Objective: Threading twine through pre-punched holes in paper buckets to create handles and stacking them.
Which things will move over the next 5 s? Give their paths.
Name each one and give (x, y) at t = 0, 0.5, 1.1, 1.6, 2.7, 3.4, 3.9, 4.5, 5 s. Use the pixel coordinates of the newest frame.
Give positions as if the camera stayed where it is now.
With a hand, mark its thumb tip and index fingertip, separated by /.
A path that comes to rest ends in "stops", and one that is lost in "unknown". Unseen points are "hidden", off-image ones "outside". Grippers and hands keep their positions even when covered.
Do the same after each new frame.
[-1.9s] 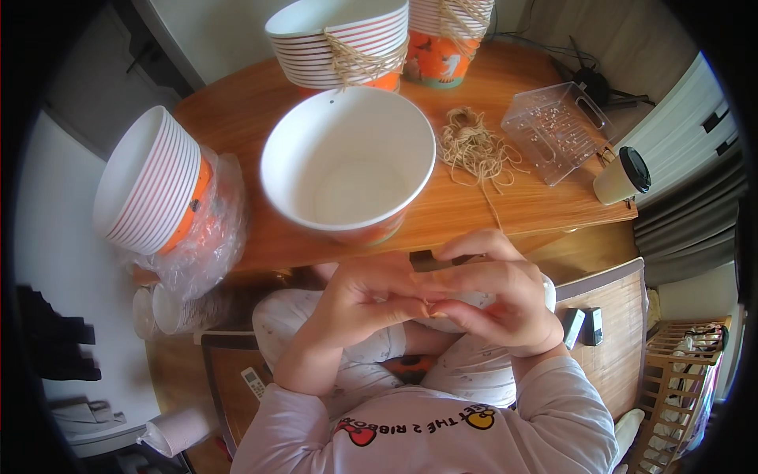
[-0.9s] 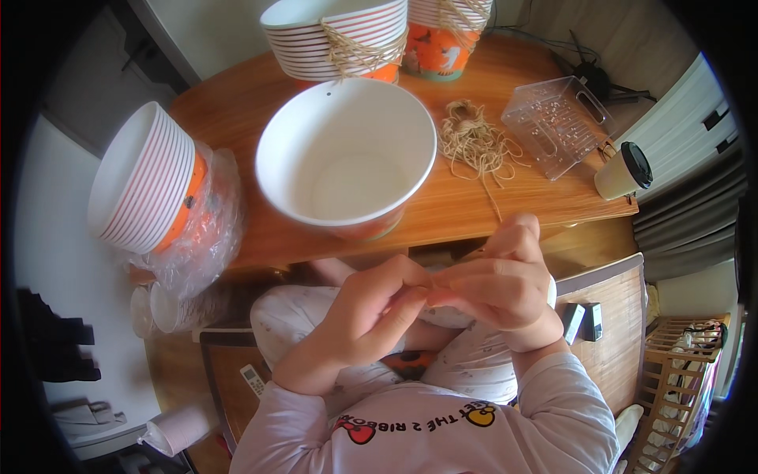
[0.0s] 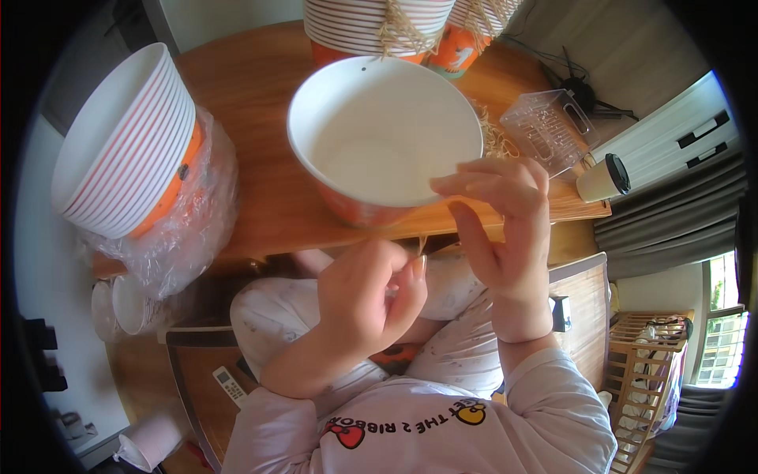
orange paper bucket with white interior: (384, 140) (384, 140) (384, 140) (384, 140) (383, 149) (383, 149) (385, 148) (396, 147) (434, 161)
piece of twine: (422, 249) (416, 269) (424, 279) (417, 287) (406, 226) (404, 228) (411, 235) (424, 259) (421, 242)
left hand: (422, 264)/(406, 276) (410, 284)/(397, 289) (418, 285)/(414, 283) (414, 289)/(417, 283) (403, 236)/(395, 227) (396, 245)/(388, 236) (408, 257)/(412, 249) (416, 261)/(417, 249) (419, 256)/(418, 246)
right hand: (456, 202)/(472, 186) (432, 266)/(456, 255) (413, 276)/(454, 267) (404, 284)/(445, 272) (439, 223)/(420, 201) (447, 240)/(436, 218) (432, 293)/(447, 275) (424, 312)/(445, 312) (399, 296)/(401, 291)

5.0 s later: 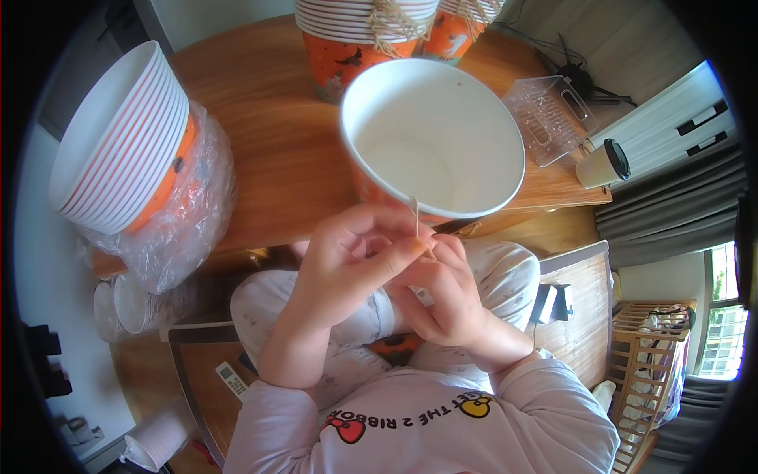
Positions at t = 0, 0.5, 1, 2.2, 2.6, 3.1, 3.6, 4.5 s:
orange paper bucket with white interior: (429, 145) (429, 144) (412, 144) (372, 144) (375, 144) (384, 140) (390, 140) (399, 141)
piece of twine: (418, 228) (417, 221) (409, 220) (394, 218) (396, 219) (405, 217) (410, 215) (411, 221)
left hand: (416, 241)/(416, 231) (414, 244)/(416, 224) (398, 240)/(395, 223) (390, 233)/(382, 215) (387, 238)/(381, 225) (383, 236)/(382, 221) (388, 238)/(388, 221) (395, 244)/(390, 229)
right hand: (398, 283)/(399, 277) (416, 256)/(450, 249) (415, 247)/(438, 233) (409, 230)/(409, 202) (414, 226)/(416, 197) (421, 232)/(413, 211) (421, 221)/(442, 227) (424, 228)/(451, 241)

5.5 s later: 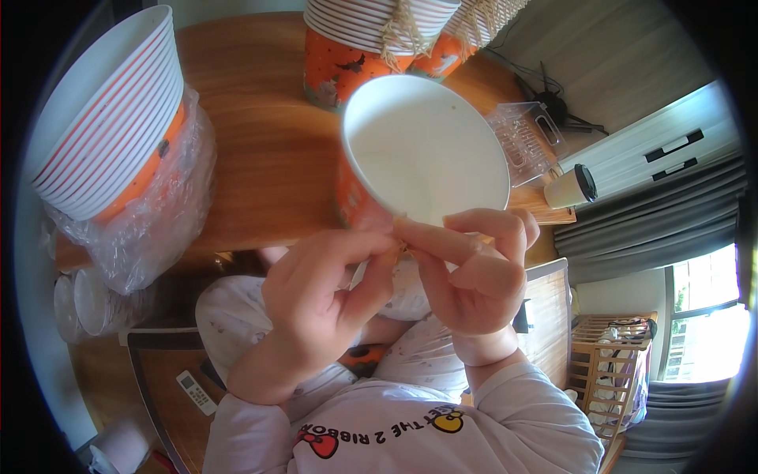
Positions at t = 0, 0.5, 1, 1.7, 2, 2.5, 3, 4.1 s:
piece of twine: (400, 237) (396, 240) (402, 243) (400, 241) (405, 236) (412, 236) (417, 238) (392, 250)
left hand: (381, 259)/(379, 246) (378, 257)/(376, 245) (381, 257)/(384, 245) (380, 249)/(384, 239) (384, 252)/(385, 239) (398, 258)/(397, 242) (399, 255)/(396, 244) (379, 252)/(381, 243)
right hand: (408, 244)/(451, 263) (408, 246)/(449, 261) (409, 246)/(445, 257) (411, 244)/(450, 258) (414, 241)/(444, 246) (414, 261)/(441, 272) (424, 251)/(467, 266) (395, 256)/(437, 269)

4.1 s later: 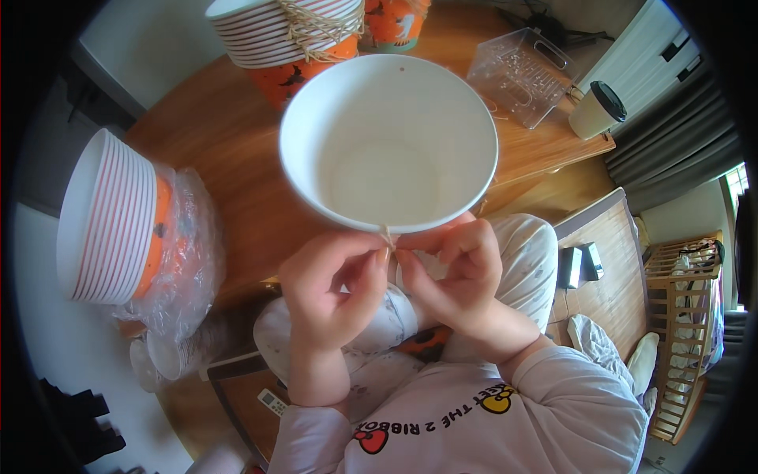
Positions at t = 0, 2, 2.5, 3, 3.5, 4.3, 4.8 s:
orange paper bucket with white interior: (388, 145) (378, 148) (381, 146) (394, 159) (445, 329) (405, 210) (397, 173)
piece of twine: (391, 246) (388, 268) (383, 277) (409, 323) (525, 297) (464, 242) (462, 224)
left hand: (379, 252)/(378, 243) (380, 274)/(385, 276) (368, 243)/(374, 243) (452, 252)/(301, 191) (298, 223)/(408, 206) (263, 267)/(296, 165) (396, 387)/(380, 329)
right hand: (398, 251)/(444, 255) (389, 305)/(428, 292) (388, 331)/(403, 330) (434, 386)/(457, 388) (549, 307)/(561, 293) (480, 299)/(498, 299) (456, 318)/(454, 297)

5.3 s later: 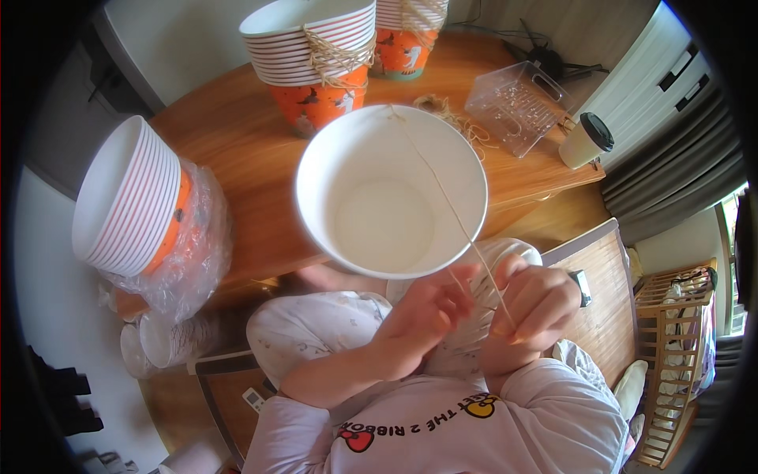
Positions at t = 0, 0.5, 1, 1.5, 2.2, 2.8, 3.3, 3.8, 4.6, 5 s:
piece of twine: (467, 235) (452, 226) (453, 244) (459, 240) (459, 229) (451, 231) (447, 232) (446, 230) (450, 229) (433, 214)
left hand: (442, 315)/(474, 275) (407, 295)/(433, 313) (474, 320)/(494, 288) (398, 341)/(421, 344) (432, 305)/(441, 298) (422, 315)/(417, 307) (419, 315)/(414, 313) (387, 289)/(378, 294) (383, 280)/(376, 289) (397, 279)/(393, 276)
right hand: (511, 341)/(518, 336) (492, 273)/(492, 265) (473, 309)/(477, 305) (467, 284)/(473, 277) (429, 308)/(463, 296) (426, 317)/(499, 286) (420, 325)/(497, 296) (446, 292)/(502, 276) (449, 291)/(487, 285) (424, 272)/(418, 264)

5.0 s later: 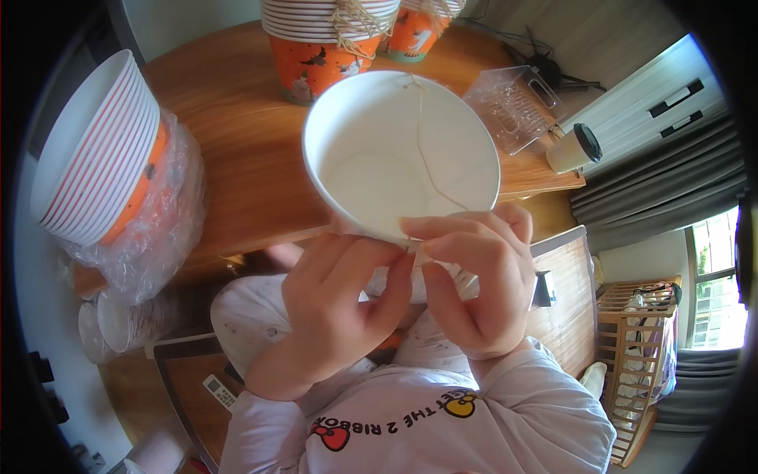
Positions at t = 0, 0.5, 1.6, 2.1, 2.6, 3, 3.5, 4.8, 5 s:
orange paper bucket with white interior: (400, 165) (399, 155) (400, 150) (401, 150) (405, 153) (407, 151) (406, 143) stops
piece of twine: (448, 197) (418, 174) (415, 157) (424, 177) (438, 195) (453, 199) (460, 191) (447, 195) (448, 195)
left hand: (395, 263)/(395, 259) (403, 254)/(393, 238) (383, 249)/(393, 229) (346, 229)/(382, 222) (389, 245)/(394, 230) (394, 246)/(389, 231) (387, 235)/(384, 221) (394, 250)/(398, 227) (392, 246)/(395, 228)
right hand: (433, 257)/(437, 247) (424, 256)/(433, 238) (385, 256)/(386, 213) (392, 252)/(397, 226) (404, 274)/(394, 272) (402, 264)/(428, 253) (398, 263)/(425, 242) stops

